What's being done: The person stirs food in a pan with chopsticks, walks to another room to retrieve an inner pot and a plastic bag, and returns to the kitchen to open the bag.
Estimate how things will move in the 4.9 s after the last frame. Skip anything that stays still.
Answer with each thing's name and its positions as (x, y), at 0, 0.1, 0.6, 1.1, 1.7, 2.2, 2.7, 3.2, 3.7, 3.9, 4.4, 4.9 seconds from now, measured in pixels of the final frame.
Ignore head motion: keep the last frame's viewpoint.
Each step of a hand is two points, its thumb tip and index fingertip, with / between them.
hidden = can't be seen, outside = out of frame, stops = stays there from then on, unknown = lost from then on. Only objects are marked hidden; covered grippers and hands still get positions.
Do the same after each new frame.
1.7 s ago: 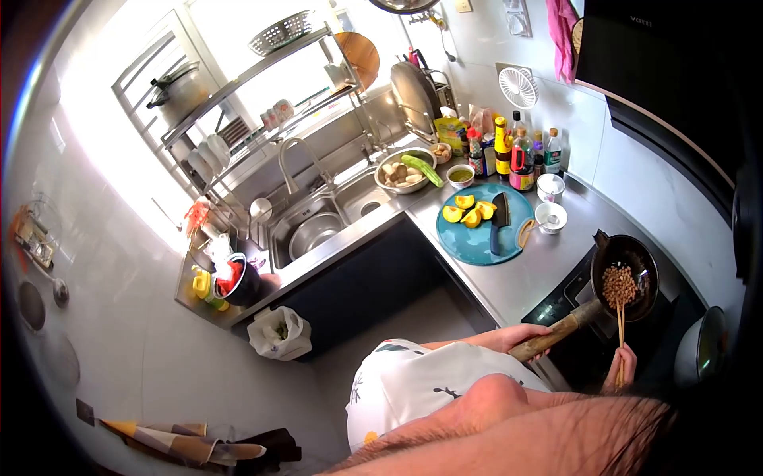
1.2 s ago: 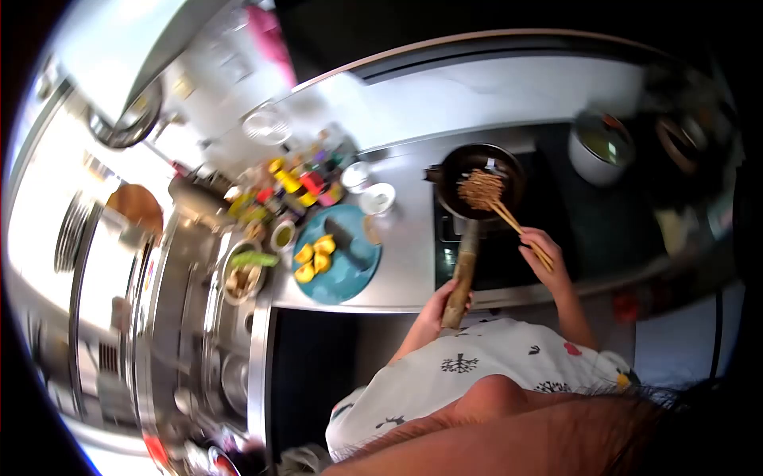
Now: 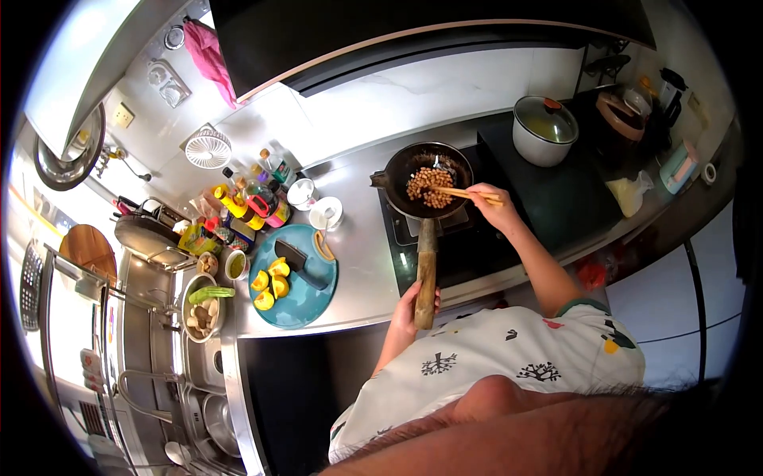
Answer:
pair of wooden chopsticks: (467, 195) (480, 182) (449, 203) (481, 183) (479, 175) (458, 204) (468, 193) (488, 178) (458, 196) (465, 184) (465, 191) (487, 170)
right hand: (471, 195)/(469, 192) (486, 182)/(484, 179) (457, 205)/(453, 202) (487, 183)/(484, 180) (482, 178)/(478, 175) (462, 206)/(457, 204) (474, 193)/(469, 191) (486, 175)/(480, 173) (464, 197)/(459, 195) (471, 184)/(466, 182) (471, 190)/(467, 190) (492, 170)/(491, 167)

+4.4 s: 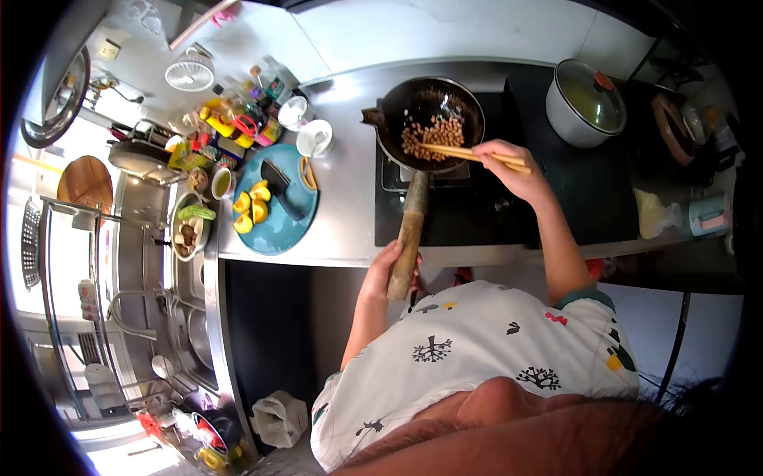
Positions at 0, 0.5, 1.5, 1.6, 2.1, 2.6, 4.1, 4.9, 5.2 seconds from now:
pair of wooden chopsticks: (475, 156) (509, 138) (469, 165) (454, 170) (493, 143) (477, 172) (453, 175) (462, 166) (492, 163)
right hand: (482, 157)/(477, 155) (516, 140)/(515, 136) (473, 168)/(472, 165) (459, 173)/(457, 169) (500, 147)/(498, 144) (479, 176)/(476, 174) (461, 181)/(458, 176) (471, 170)/(466, 166) (499, 167)/(496, 164)

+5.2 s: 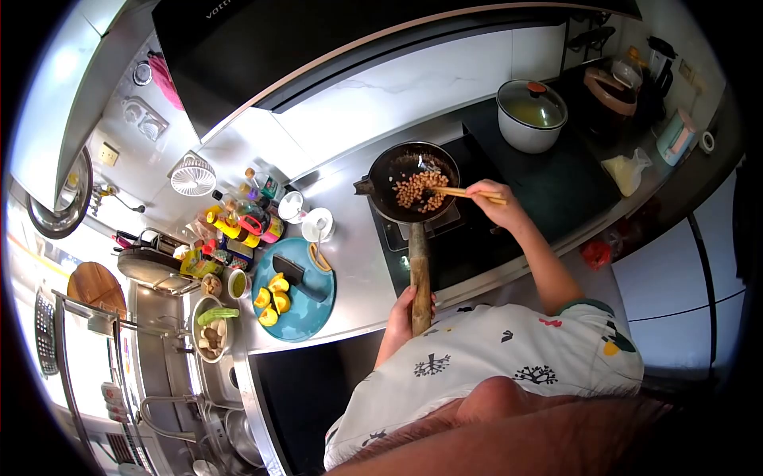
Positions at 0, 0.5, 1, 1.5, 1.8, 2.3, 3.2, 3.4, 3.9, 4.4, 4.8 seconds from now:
pair of wooden chopsticks: (466, 194) (444, 211) (468, 181) (454, 217) (468, 181) (440, 214) (438, 212) (458, 190) (439, 207) (476, 177) (438, 215)
right hand: (473, 195)/(469, 193) (450, 214)/(447, 212) (476, 185)/(473, 183) (459, 220)/(455, 220) (475, 184)/(471, 182) (450, 219)/(445, 217) (445, 217)/(439, 216) (466, 195)/(462, 192) (446, 210)/(441, 208) (482, 179)/(479, 177) (446, 219)/(441, 217)

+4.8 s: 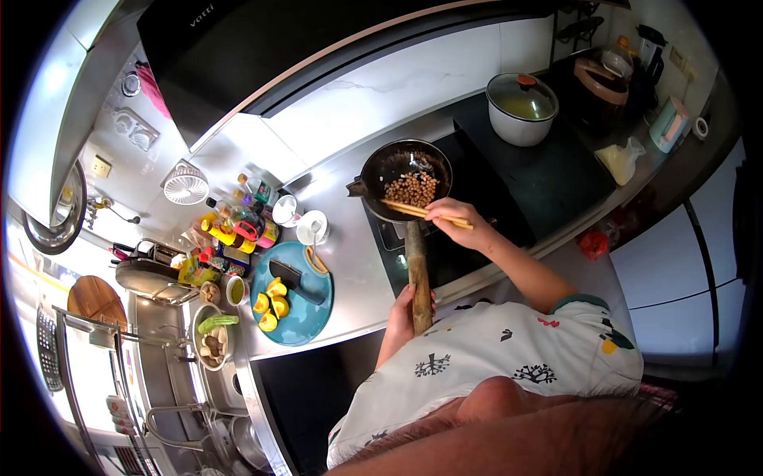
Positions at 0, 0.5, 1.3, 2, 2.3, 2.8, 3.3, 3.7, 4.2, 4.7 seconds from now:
pair of wooden chopsticks: (428, 214) (468, 186) (466, 181) (452, 193) (445, 179) (454, 194) (448, 195) (449, 193) (450, 198) (452, 192)
right hand: (436, 218)/(431, 217) (474, 186)/(470, 185) (472, 187)/(468, 185) (456, 195)/(453, 194) (452, 182)/(449, 180) (458, 196)/(454, 195) stops

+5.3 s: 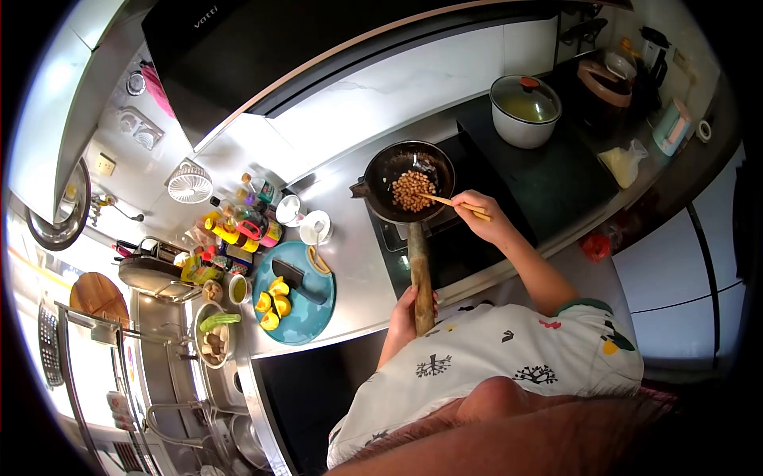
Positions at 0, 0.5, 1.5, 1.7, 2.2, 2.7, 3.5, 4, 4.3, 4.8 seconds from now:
pair of wooden chopsticks: (455, 205) (450, 210) (467, 217) (468, 224) stops
right hand: (455, 208)/(455, 205) (454, 212)/(454, 208) (472, 222)/(475, 218) (473, 233)/(475, 225) stops

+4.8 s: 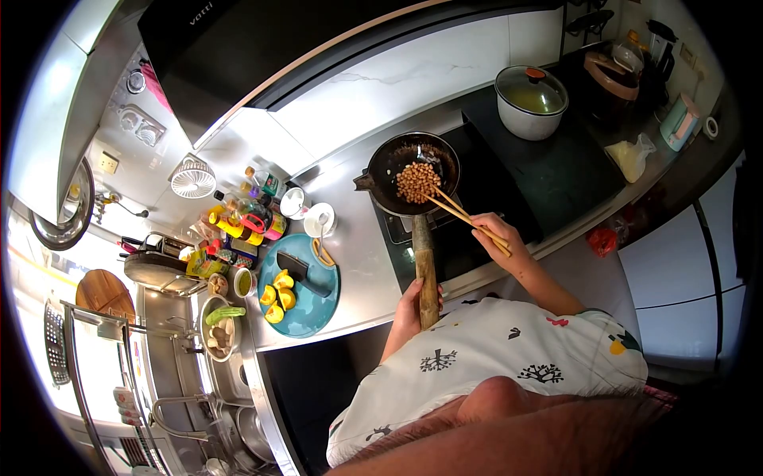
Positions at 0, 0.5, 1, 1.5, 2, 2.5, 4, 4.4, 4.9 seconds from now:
pair of wooden chopsticks: (469, 220) (469, 218) (456, 183) (437, 193) (472, 173) (448, 205) (443, 205) (474, 175) (440, 204)
right hand: (476, 232)/(477, 223) (475, 226)/(476, 220) (461, 184)/(461, 180) (441, 193)/(439, 191) (477, 175)/(478, 172) (451, 208)/(449, 205) (445, 206)/(443, 203) (477, 175)/(476, 172) (448, 204)/(443, 200)

